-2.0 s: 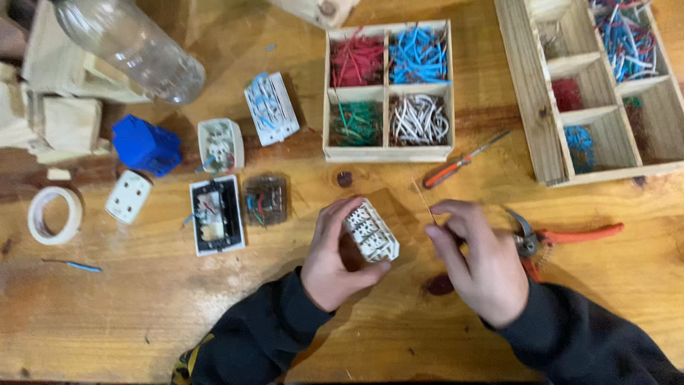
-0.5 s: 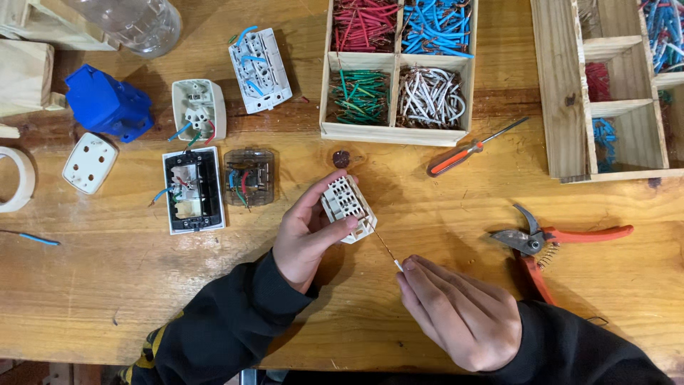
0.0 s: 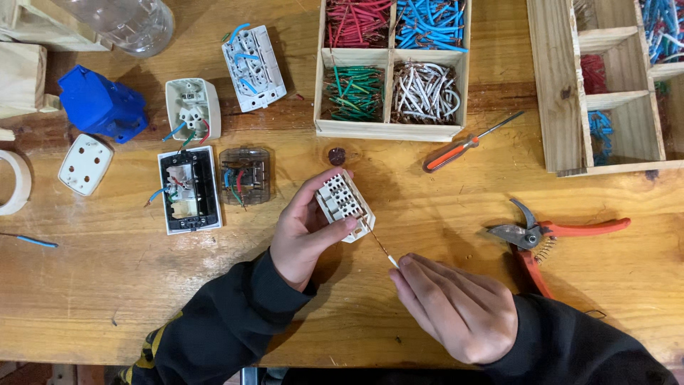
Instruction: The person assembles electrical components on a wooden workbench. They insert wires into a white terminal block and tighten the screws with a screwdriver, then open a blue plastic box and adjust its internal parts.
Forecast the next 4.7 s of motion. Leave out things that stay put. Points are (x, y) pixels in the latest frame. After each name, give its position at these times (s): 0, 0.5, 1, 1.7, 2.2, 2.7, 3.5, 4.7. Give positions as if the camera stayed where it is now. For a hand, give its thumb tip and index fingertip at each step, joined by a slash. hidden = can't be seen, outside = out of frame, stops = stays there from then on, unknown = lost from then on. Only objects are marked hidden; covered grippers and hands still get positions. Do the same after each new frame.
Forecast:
white terminal block: (344, 206) (340, 200) (346, 203) (366, 218) (364, 219) (365, 220) (364, 222) (370, 240)
white wire with stripped end: (390, 258) (392, 250) (391, 253) (390, 247) (389, 248) (390, 245) (391, 247) (399, 284)
left hand: (354, 223)/(341, 173) (356, 226)/(332, 180) (365, 232)/(335, 191) (379, 252)/(359, 209) (379, 255)/(358, 205) (383, 257)/(356, 199) (382, 256)/(362, 199) (387, 269)/(384, 221)
right hand: (392, 271)/(407, 266) (397, 260)/(400, 258) (396, 265)/(402, 268) (389, 259)/(400, 256) (392, 264)/(397, 251) (396, 259)/(396, 249) (394, 258)/(395, 248) (474, 178)/(439, 158)

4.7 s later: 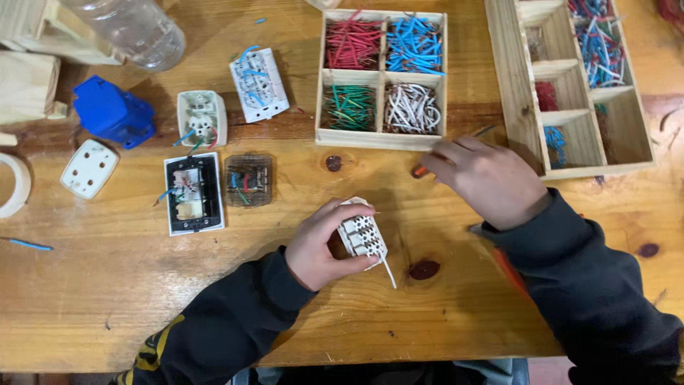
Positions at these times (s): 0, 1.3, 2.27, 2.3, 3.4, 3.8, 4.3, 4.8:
orange-handled screwdriver: (449, 153) (381, 218) (372, 223) (372, 223) (379, 227) (370, 228) (381, 225) (387, 216)
left hand: (376, 259)/(374, 215) (378, 264)/(367, 200) (375, 264)/(361, 201) (375, 265)/(360, 201) (381, 265)/(363, 199) (374, 264)/(359, 198) (377, 262)/(355, 194) (375, 264)/(347, 193)
right hand: (450, 179)/(420, 161) (381, 235)/(388, 193) (379, 224)/(428, 230) (378, 223)/(430, 235) (406, 248)/(388, 238) (398, 248)/(388, 248) (396, 248)/(406, 207) (371, 241)/(406, 187)

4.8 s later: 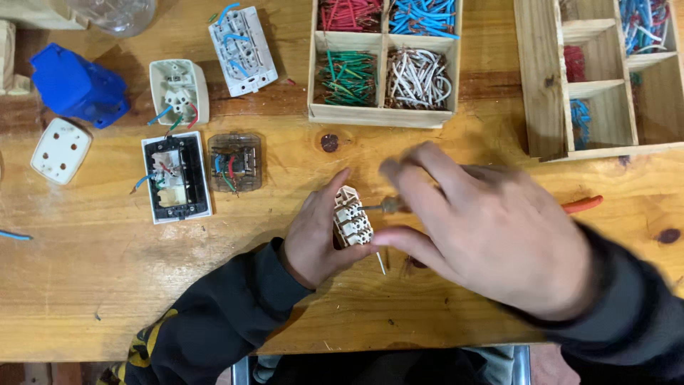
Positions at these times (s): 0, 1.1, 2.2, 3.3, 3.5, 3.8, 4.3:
white terminal block: (352, 217) (348, 216) (348, 213) (344, 206) stops
white wire with stripped end: (381, 261) (377, 261) (380, 258) (374, 247) (373, 247) (374, 248) hidden
orange-handled screwdriver: (391, 205) (388, 218) (391, 219) (381, 220) (377, 217) (380, 220) (381, 228)
left hand: (376, 251)/(346, 175) (373, 249)/(334, 162) (373, 244)/(333, 161) (367, 237)/(331, 159) stops
right hand: (373, 234)/(413, 172) (374, 232)/(434, 235) (394, 244)/(421, 231) (410, 239)/(394, 221) (413, 238)/(392, 220) (408, 245)/(390, 218) (357, 242)/(444, 244)

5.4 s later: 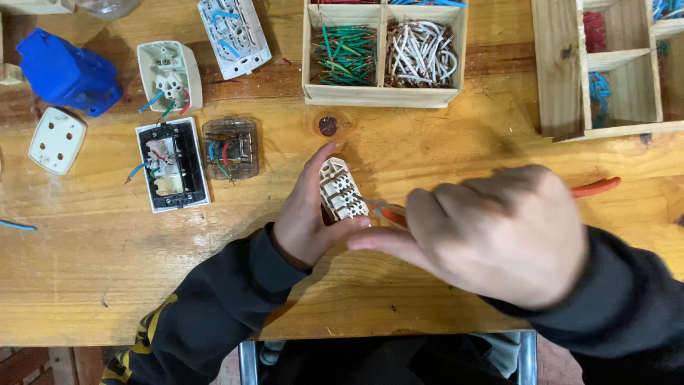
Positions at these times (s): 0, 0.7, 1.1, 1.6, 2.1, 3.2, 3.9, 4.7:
white terminal block: (342, 191) (343, 192) (342, 192) (341, 188) (339, 188) (340, 188) (341, 187) (369, 207)
white wire with stripped end: hidden (376, 235) (374, 236) (373, 230) (370, 233) (369, 231) (368, 231) (390, 257)
orange-handled screwdriver: (387, 212) (382, 222) (386, 211) (375, 207) (364, 211) (379, 232) (406, 210) hidden
left hand: (366, 220)/(332, 146) (368, 220)/(330, 147) (367, 221)/(331, 147) (366, 218)/(333, 153) (366, 217)/(331, 150) (364, 219)/(330, 152) (365, 216)/(334, 148) (225, 259)/(223, 241)
right hand: (355, 244)/(458, 233) (401, 306)/(402, 250) (372, 208)/(456, 229) (397, 223)/(416, 224) (381, 236)/(399, 225) (380, 259)/(380, 224) (400, 214)/(457, 217) (356, 173)/(374, 148)

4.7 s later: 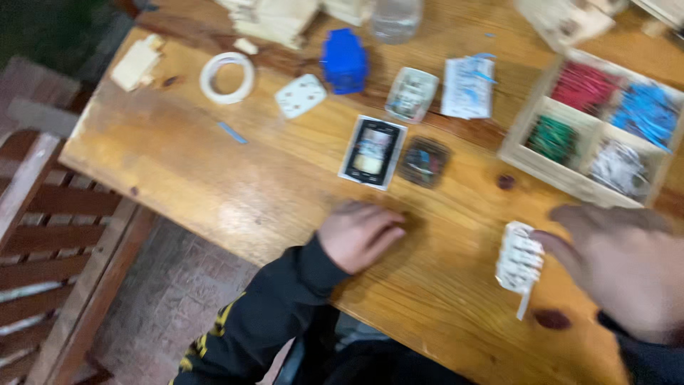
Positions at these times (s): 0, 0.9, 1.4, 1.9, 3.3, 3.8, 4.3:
blue wire with stripped end: (230, 132) (235, 126) (306, 168) (580, 330) (586, 295) (576, 287) (549, 285)
left hand: (405, 235)/(406, 221) (235, 167)/(233, 162) (298, 166)/(316, 161) (580, 318)/(569, 330) (562, 308)/(550, 310) (557, 296)/(542, 295) (545, 293)/(533, 287)
right hand: (535, 226)/(561, 215) (253, 135)/(266, 138) (320, 198)/(333, 190) (620, 301)/(601, 285) (615, 281)/(609, 283) (608, 274)/(607, 277) (606, 273)/(600, 273)

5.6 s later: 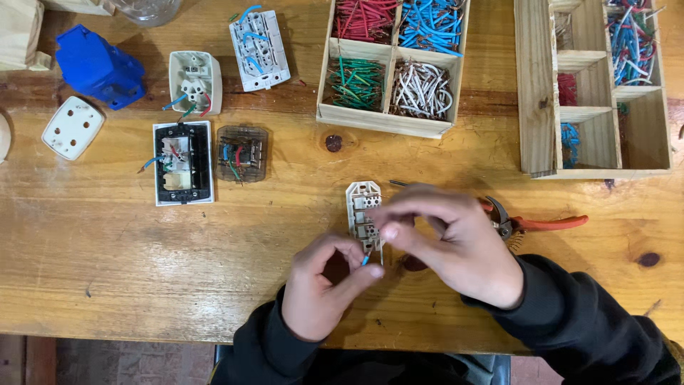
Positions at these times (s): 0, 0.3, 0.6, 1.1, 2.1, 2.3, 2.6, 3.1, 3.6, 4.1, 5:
white terminal block: (364, 214) (364, 214) (364, 214) (364, 214) (364, 197) (364, 196) (364, 196) (362, 195) (362, 196) (360, 190) (342, 176)
white wire with stripped end: (382, 255) hidden hidden hidden (392, 234) (390, 231) (390, 231) (390, 229) (390, 230) (389, 223) (380, 205)
blue wire with stripped end: (368, 256) (344, 238) (343, 248) (351, 253) (389, 262) (390, 255) (388, 255) (385, 253) (385, 251) (385, 230) (377, 233)
left hand: (382, 269)/(360, 266) (351, 246)/(352, 237) (336, 243)/(338, 236) (267, 216)/(267, 216) (378, 238)/(361, 167) (374, 233)/(361, 165) (375, 232)/(362, 165) (375, 231)/(360, 164) (375, 232)/(360, 165) (376, 230)/(356, 164) (364, 208)/(329, 162)
right hand: (383, 230)/(371, 225) (348, 283)/(366, 235) (353, 271)/(366, 242) (367, 279)/(375, 266) (390, 281)/(390, 277) (387, 273)/(391, 271) (385, 274)/(390, 268) (378, 275)/(385, 271) (380, 271)/(386, 266) (396, 258)/(388, 248) (386, 255)/(388, 255)

